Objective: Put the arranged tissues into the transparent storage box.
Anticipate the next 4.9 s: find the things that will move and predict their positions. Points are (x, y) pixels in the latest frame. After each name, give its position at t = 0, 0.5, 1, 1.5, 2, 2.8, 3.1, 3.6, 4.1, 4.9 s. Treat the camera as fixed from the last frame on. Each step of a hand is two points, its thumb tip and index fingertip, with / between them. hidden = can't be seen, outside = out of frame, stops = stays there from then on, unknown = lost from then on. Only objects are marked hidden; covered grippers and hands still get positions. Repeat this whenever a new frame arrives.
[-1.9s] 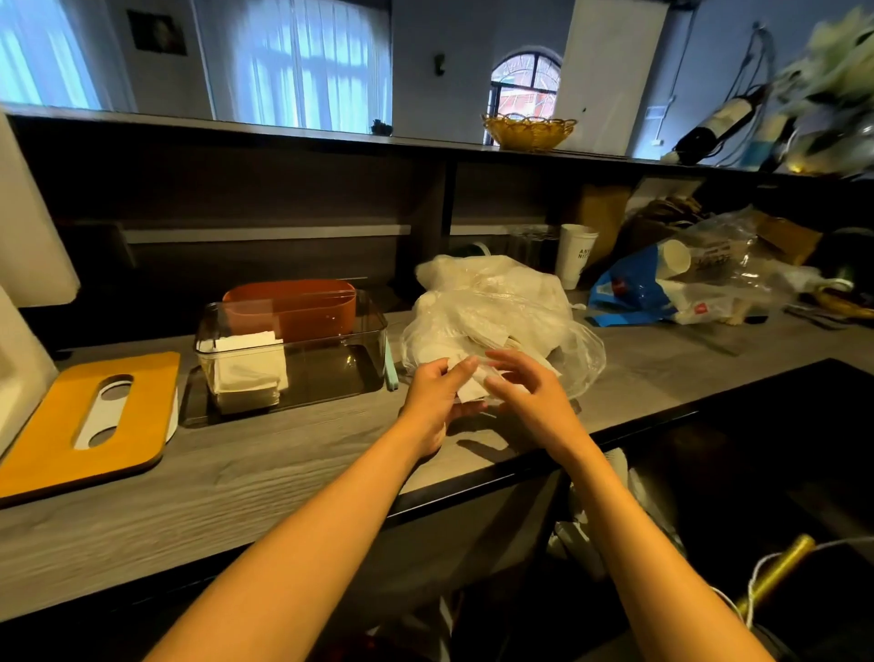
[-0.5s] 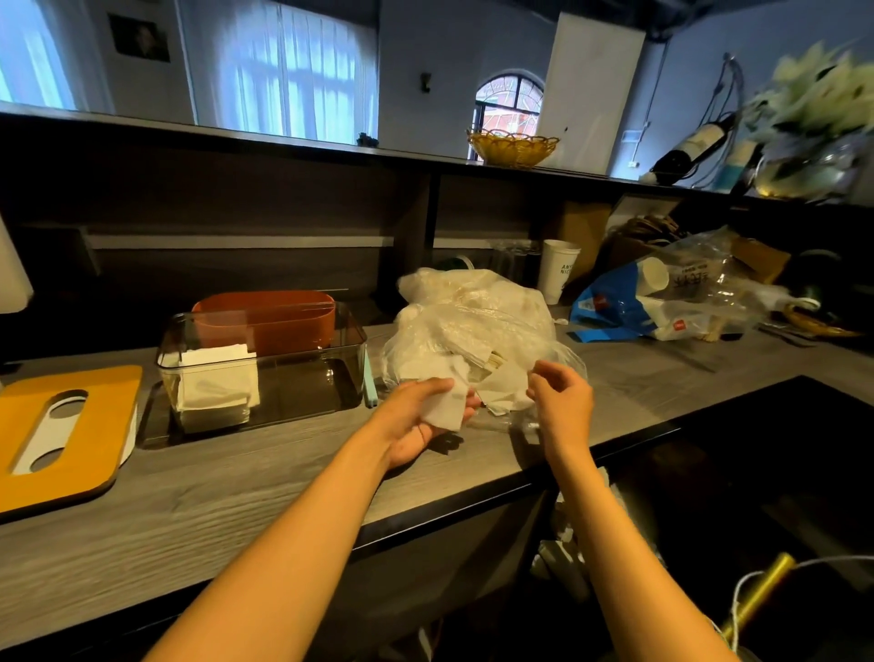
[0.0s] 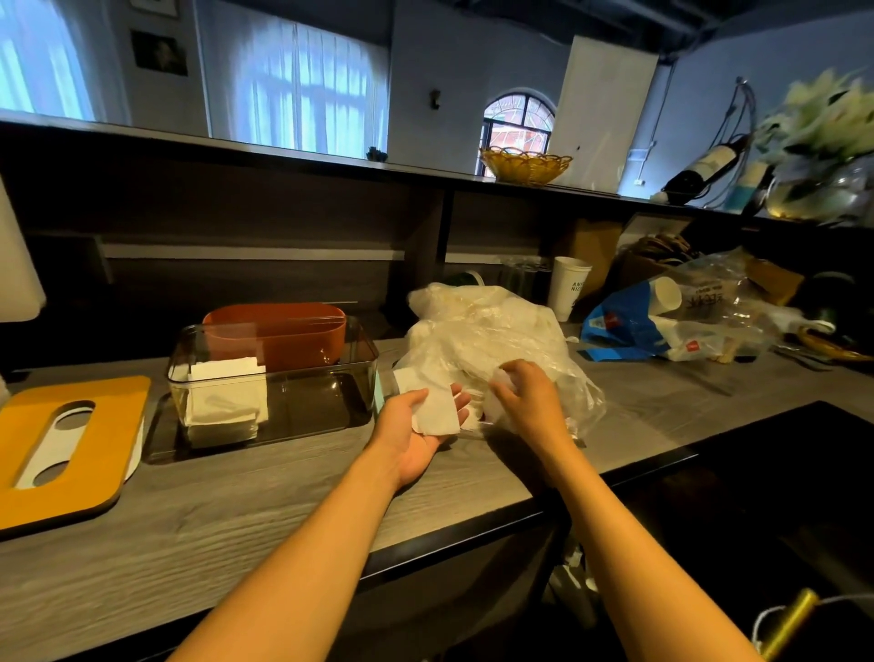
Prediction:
stack of white tissues: (432, 405) (430, 401) (438, 394) (438, 401) (435, 383) (447, 400) (441, 393) (446, 403) (457, 407) (452, 409)
left hand: (431, 393)/(451, 388) (419, 384)/(447, 385) (418, 379)/(455, 382) (423, 382)/(451, 380) (390, 355)/(451, 365) (446, 376)/(434, 378) (451, 393)/(442, 381) (427, 372)/(452, 373) (449, 396)/(446, 380) (441, 379)/(452, 379)
right hand: (488, 382)/(497, 368) (481, 383)/(486, 381) (502, 381)/(510, 347) (527, 324)/(525, 322) (482, 347)/(475, 357) (461, 370)/(471, 381) (483, 367)/(482, 372) (442, 349)/(454, 367) (468, 379)/(467, 380) (462, 380)/(459, 359)

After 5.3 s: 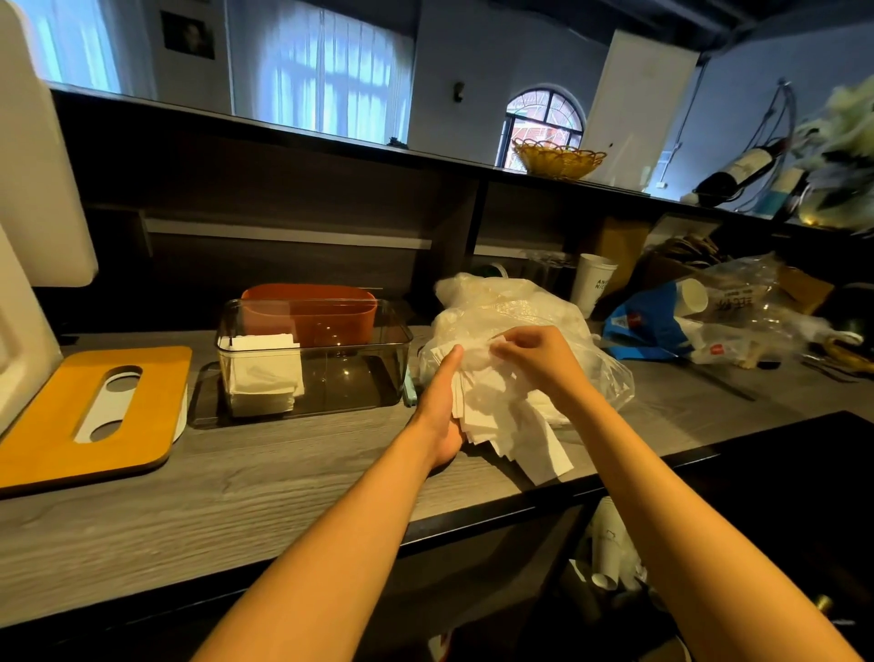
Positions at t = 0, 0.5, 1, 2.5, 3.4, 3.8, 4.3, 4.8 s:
stack of white tissues: (485, 393) (482, 388) (485, 391) (488, 388) (484, 387) (481, 388) (481, 396) (433, 415)
left hand: (462, 351)/(491, 363) (494, 395)/(486, 376) (470, 356)/(486, 364) (479, 381)/(481, 371) (475, 382)/(476, 370) (484, 377)/(479, 366) (468, 380)/(465, 374) (422, 416)/(419, 400)
right hand: (491, 342)/(488, 344) (508, 321)/(501, 321) (490, 330)/(478, 332) (540, 334)/(528, 345) (575, 326)/(568, 330) (502, 374)/(486, 376) (515, 401)/(502, 401) (488, 416)/(485, 432)

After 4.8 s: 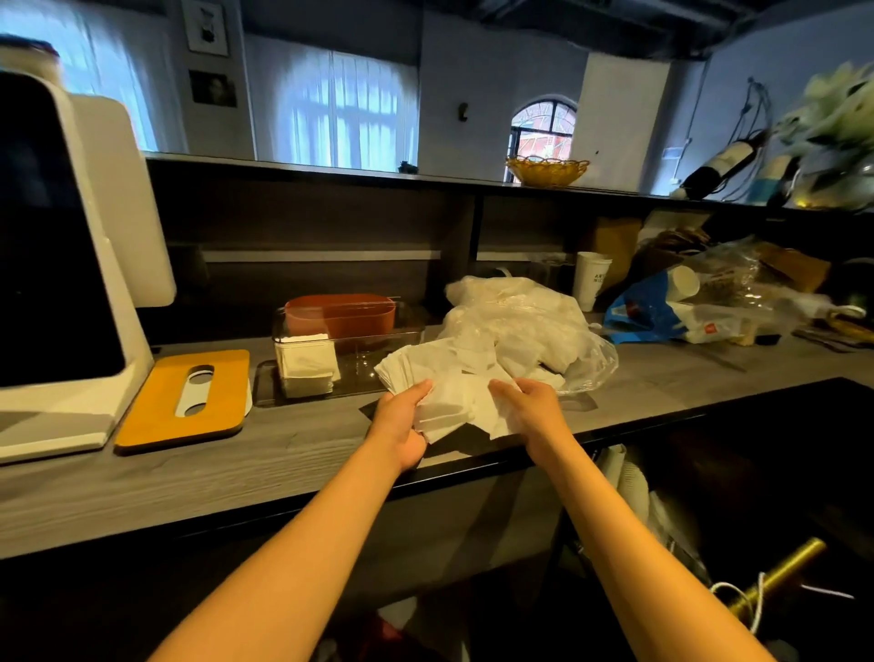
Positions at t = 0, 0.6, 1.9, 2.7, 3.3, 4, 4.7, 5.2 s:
stack of white tissues: (444, 386) (354, 410) (316, 391) (337, 394) (351, 398) (352, 405) (330, 410) (326, 416)
left hand: (436, 388)/(433, 377) (313, 384)/(355, 377) (328, 396)/(306, 381) (343, 399)/(331, 386) (343, 385)/(346, 383) (355, 407)/(349, 389) (315, 403)/(300, 375) (325, 406)/(303, 368)
right hand: (489, 383)/(487, 398) (421, 318)/(415, 316) (340, 375)/(345, 370) (358, 372)/(350, 375) (377, 377)/(374, 375) (351, 383)/(356, 369) (343, 382)/(348, 370) (343, 365)/(344, 370)

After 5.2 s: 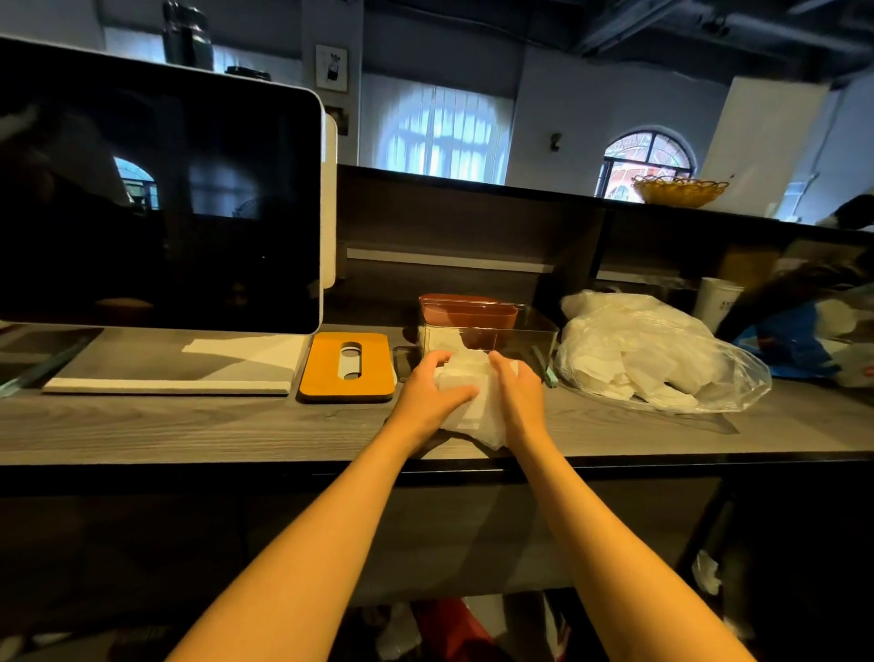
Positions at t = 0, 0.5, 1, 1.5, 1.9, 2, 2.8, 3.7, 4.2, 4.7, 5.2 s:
stack of white tissues: (472, 396) (462, 379) (465, 394) (459, 391) (458, 394) (458, 392) (457, 400) (460, 401) stops
left hand: (476, 385)/(454, 350) (448, 374)/(432, 351) (442, 355)/(439, 357) (449, 360)/(434, 347) (431, 356)/(432, 356) (429, 358)/(431, 354) (424, 356)/(435, 355) (434, 355)/(435, 355) (433, 356)/(437, 354) (435, 356)/(440, 363) (436, 359)/(440, 361)
right hand: (493, 351)/(489, 357) (478, 385)/(480, 362) (483, 351)/(494, 347) (490, 344)/(488, 351) (485, 359)/(488, 352) (488, 360)/(487, 354) (479, 356)/(473, 362) (477, 350)/(468, 354) (470, 360)/(465, 356) (472, 364)/(463, 374) (473, 364)/(468, 361)

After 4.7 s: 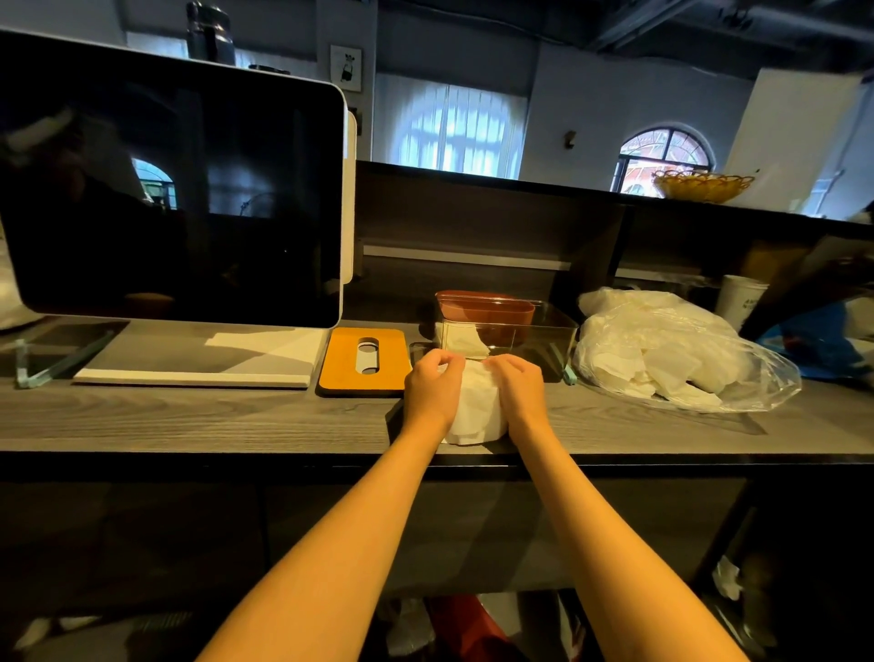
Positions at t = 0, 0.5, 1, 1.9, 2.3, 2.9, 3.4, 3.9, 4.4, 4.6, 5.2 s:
stack of white tissues: (477, 403) (478, 403) (462, 391) (487, 386) (454, 356) (466, 366) (466, 384) (473, 393) (476, 395) (477, 396) (482, 401)
left hand: (454, 351)/(458, 358) (455, 354)/(458, 357) (421, 337)/(427, 373) (496, 359)/(487, 369) (452, 342)/(442, 354) (455, 365)/(431, 340) (447, 341)/(437, 347) (435, 350)/(440, 350) (436, 349)/(444, 351) (441, 350)/(449, 349) (452, 353)/(458, 357)
right hand: (491, 360)/(482, 370) (492, 360)/(487, 357) (470, 343)/(459, 355) (510, 339)/(492, 343) (456, 361)/(449, 347) (483, 365)/(492, 350) (488, 350)/(499, 345) (497, 351)/(497, 354) (502, 358)/(494, 370) (499, 358)/(499, 356) (497, 357)/(489, 365)

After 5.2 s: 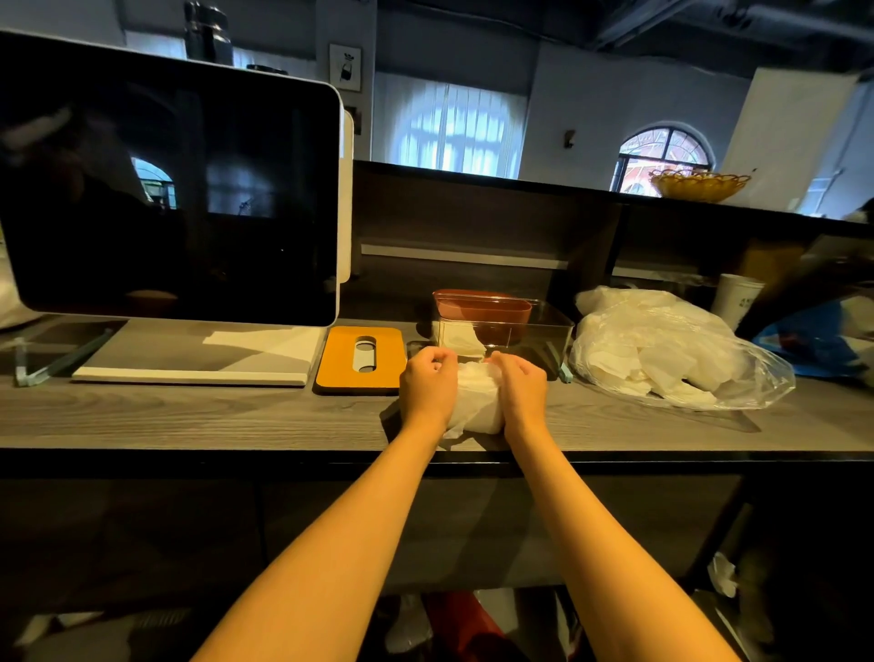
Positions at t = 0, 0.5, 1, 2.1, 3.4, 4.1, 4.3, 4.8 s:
stack of white tissues: (477, 399) (480, 398) (478, 399) (451, 388) (452, 364) (449, 372) (464, 375) (467, 384)
left hand: (447, 351)/(454, 355) (444, 353)/(458, 368) (455, 347)/(466, 359) (445, 353)/(433, 347) (442, 339)/(425, 341) (437, 351)/(425, 342) (451, 365)/(436, 351) (435, 342)/(432, 351)
right hand: (492, 355)/(484, 363) (506, 352)/(496, 354) (503, 362)/(495, 365) (467, 352)/(468, 340) (497, 339)/(473, 342) (454, 367)/(470, 339) (472, 363)/(493, 339) (486, 347)/(485, 353)

